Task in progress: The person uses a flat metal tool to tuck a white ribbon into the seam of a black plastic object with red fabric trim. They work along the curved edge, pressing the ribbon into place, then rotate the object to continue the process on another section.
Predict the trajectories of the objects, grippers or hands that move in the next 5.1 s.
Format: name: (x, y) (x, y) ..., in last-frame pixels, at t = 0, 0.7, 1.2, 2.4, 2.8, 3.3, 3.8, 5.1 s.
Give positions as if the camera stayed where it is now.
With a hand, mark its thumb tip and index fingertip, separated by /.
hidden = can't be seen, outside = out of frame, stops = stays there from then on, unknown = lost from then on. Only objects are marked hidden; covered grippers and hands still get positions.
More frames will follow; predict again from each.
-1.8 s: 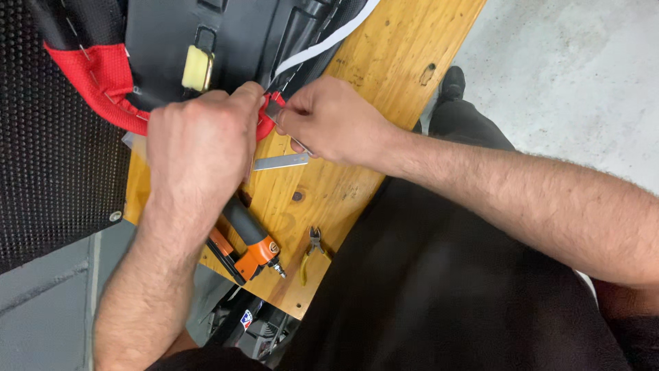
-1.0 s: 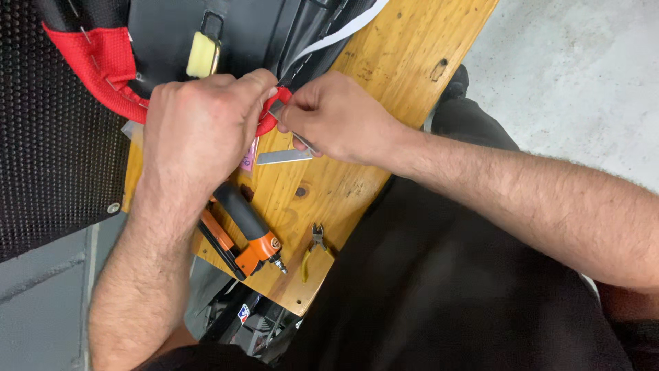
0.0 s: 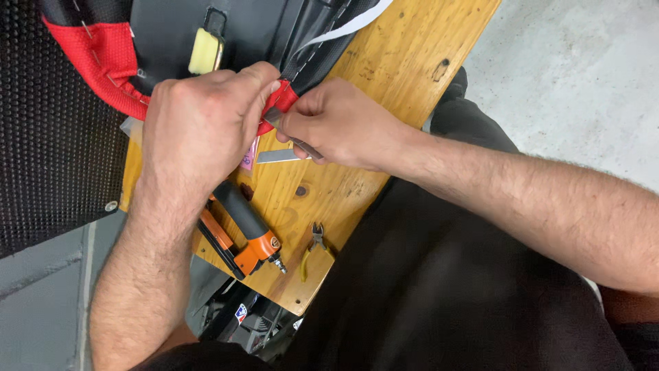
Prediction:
flat metal blade: (292, 136) (289, 138) (292, 139) (285, 142) (285, 144) (283, 150) (282, 154) (269, 164)
white and black ribbon strip: (345, 29) (348, 27) (353, 21) (354, 15) (357, 12) (355, 10) (343, 10) (351, 14)
left hand: (271, 84)/(262, 86) (272, 83)/(266, 80) (275, 73)/(268, 76) (280, 63)/(272, 67) (282, 59)/(271, 61) (284, 53)/(276, 58) (283, 45)/(278, 50) (296, 34)/(294, 35)
right hand: (280, 122)/(284, 148) (281, 125)/(282, 150) (291, 129)/(288, 156) (275, 128)/(275, 155) (277, 134)/(286, 161) (278, 137)/(277, 160) (272, 137)/(270, 163) (259, 138)/(266, 175)

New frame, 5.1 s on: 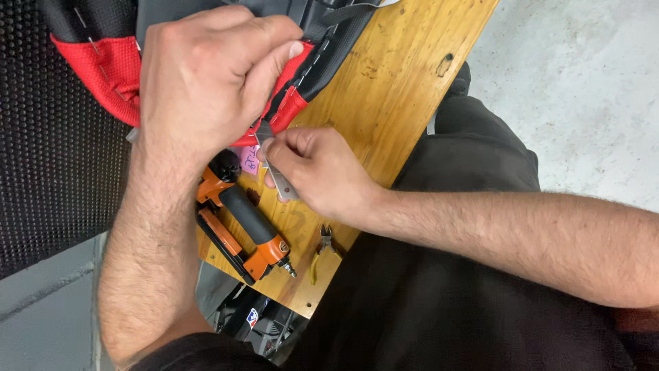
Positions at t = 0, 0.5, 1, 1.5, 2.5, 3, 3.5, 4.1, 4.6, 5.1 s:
flat metal blade: (275, 168) (269, 169) (267, 170) (262, 167) (261, 164) (263, 169) (280, 180) (491, 165) (449, 158) (467, 142)
white and black ribbon strip: (352, 12) (350, 11) (315, 36) (311, 34) (318, 25) (327, 27) (367, 5) outside outside outside
left hand: (296, 35)/(295, 37) (301, 32)/(297, 29) (303, 15)/(294, 30) (299, 15)/(299, 12) (308, 2)/outside (315, 2)/outside unknown
right hand: (263, 143)/(272, 179) (257, 144)/(263, 182) (256, 149)/(257, 176) (253, 141)/(248, 170) (249, 143)/(248, 169) (250, 146)/(249, 172) (269, 161)/(271, 187) (485, 149)/(470, 173) (447, 143)/(435, 164) (461, 128)/(450, 149)

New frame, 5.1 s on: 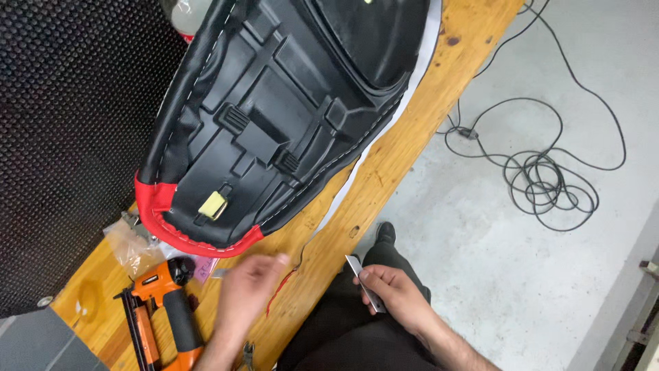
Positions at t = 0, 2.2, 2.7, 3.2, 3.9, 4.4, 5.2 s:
flat metal blade: (366, 283) (465, 76) (446, 24) outside outside outside outside
white and black ribbon strip: (389, 124) hidden hidden (384, 147) (414, 88) (415, 77) (434, 96)
black seat with red trim: (293, 93) (293, 93) (293, 93) (293, 93) (353, 21) (356, 7) (340, 29)
right hand: (362, 273)/(356, 286) (464, 69)/(462, 82) (443, 22)/(449, 31) outside/(447, 2) outside/(456, 4) outside outside

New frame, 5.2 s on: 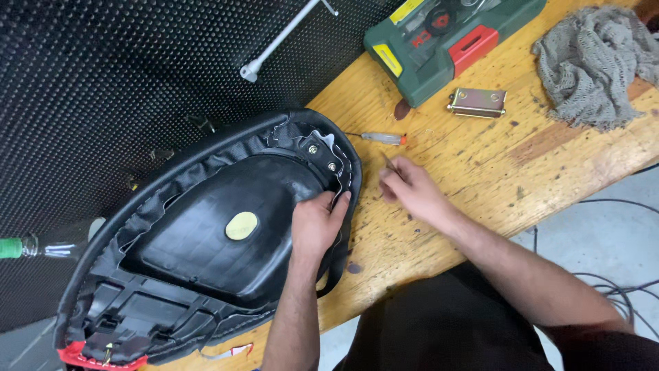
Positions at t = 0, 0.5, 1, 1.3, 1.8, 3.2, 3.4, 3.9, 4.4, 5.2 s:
flat metal blade: (394, 171) (368, 148) (386, 160) (376, 194) (371, 164) (365, 161) (364, 157) (359, 156) stops
white and black ribbon strip: (328, 285) (325, 285) (330, 283) (336, 281) (346, 271) (355, 256) (357, 253) (356, 247) stops
black seat with red trim: (206, 242) (201, 247) (201, 249) (212, 246) (230, 236) (240, 221) (243, 219) (243, 214) stops
left hand: (345, 197)/(337, 212) (347, 202)/(339, 214) (339, 202)/(336, 204) (344, 197)/(335, 198) (339, 177)/(337, 201) (345, 170)/(341, 180) (345, 172)/(341, 180) (346, 174)/(343, 180) (340, 175)/(340, 186) (344, 174)/(342, 189)
right hand: (383, 175)/(386, 183) (349, 168)/(367, 162) (377, 170)/(384, 177) (382, 196)/(387, 199) (376, 169)/(378, 174) (370, 157)/(375, 172) (368, 158)/(379, 168) (363, 159)/(375, 170) stops

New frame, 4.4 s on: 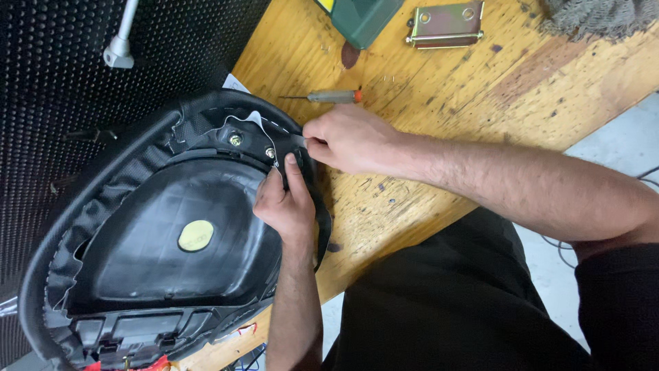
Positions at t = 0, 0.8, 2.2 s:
right hand: (309, 143)/(325, 154) (305, 146)/(326, 155) (316, 157)/(331, 163)

